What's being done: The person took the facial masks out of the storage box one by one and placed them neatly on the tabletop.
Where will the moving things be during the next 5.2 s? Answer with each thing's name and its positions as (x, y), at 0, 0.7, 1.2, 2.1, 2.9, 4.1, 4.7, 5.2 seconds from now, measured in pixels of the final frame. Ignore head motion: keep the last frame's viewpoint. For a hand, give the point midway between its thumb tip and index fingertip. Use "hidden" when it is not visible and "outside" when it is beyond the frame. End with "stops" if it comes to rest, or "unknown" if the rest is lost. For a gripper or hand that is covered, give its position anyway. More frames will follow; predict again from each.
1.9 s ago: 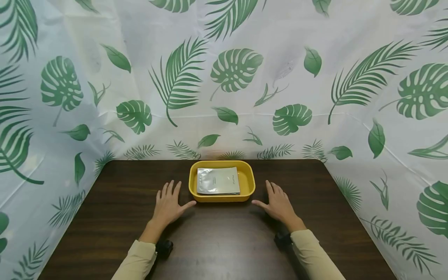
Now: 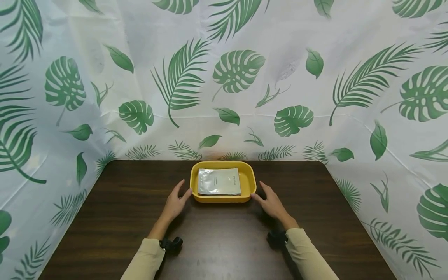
yellow plastic storage box: (223, 182) (223, 182) (223, 182) (222, 182) (203, 183) (181, 187) stops
left hand: (196, 183) (200, 181) (200, 181) (199, 181) (179, 183) (155, 189) stops
right hand: (263, 187) (261, 183) (260, 184) (260, 183) (242, 184) (220, 188) (221, 188) (227, 180)

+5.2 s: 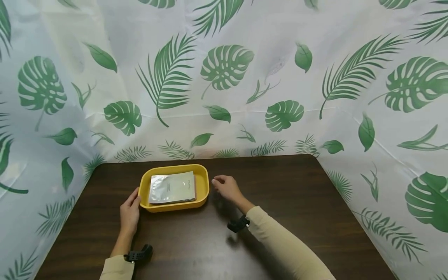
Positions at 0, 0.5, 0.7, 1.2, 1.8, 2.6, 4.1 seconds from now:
right hand: (220, 179) (216, 171) (213, 170) (205, 169) (197, 177) (197, 182) (194, 175)

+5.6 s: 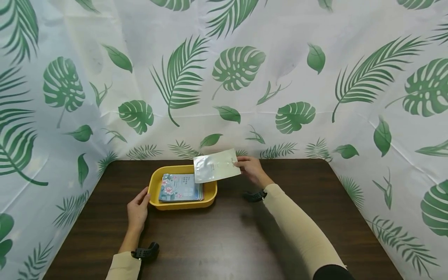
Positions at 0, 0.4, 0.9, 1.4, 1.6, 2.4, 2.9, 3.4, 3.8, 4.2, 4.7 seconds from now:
pale cream foil facial mask packet: (216, 166) (232, 163) (242, 168) (240, 173) stops
right hand: (242, 161) (257, 160) (266, 165) (264, 170) (263, 172) (265, 175) (266, 171) (258, 166) (251, 161) (236, 159) (222, 164)

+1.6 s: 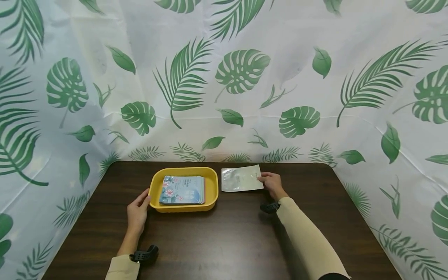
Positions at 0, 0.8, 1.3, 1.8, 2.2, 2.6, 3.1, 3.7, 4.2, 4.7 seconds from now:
right hand: (266, 176) (268, 179) (269, 175) (261, 170) (253, 165) (238, 163) (223, 167) (211, 175) (206, 185) (206, 192)

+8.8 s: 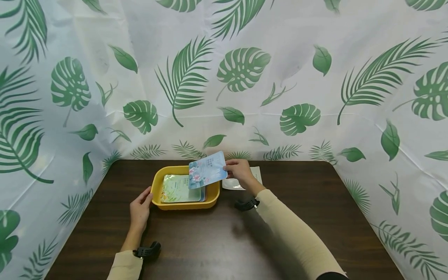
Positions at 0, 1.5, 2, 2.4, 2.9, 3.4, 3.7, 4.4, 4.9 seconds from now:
blue floral facial mask packet: (208, 170) (264, 169) (275, 171) (279, 172) (281, 176) stops
right hand: (230, 166) (287, 166) (298, 168) (301, 170) (303, 173) (305, 178) (305, 179) (307, 177) (291, 173)

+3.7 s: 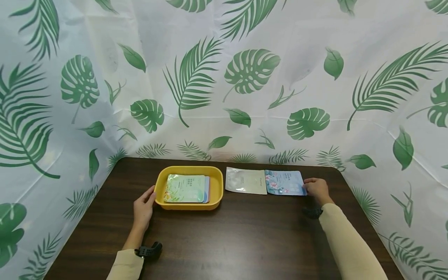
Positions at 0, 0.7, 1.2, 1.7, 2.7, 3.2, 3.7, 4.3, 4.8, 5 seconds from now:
right hand: (311, 184) (313, 182) (297, 178) (279, 172) (252, 165) (238, 167) (226, 168) (214, 175) (210, 189) (211, 189)

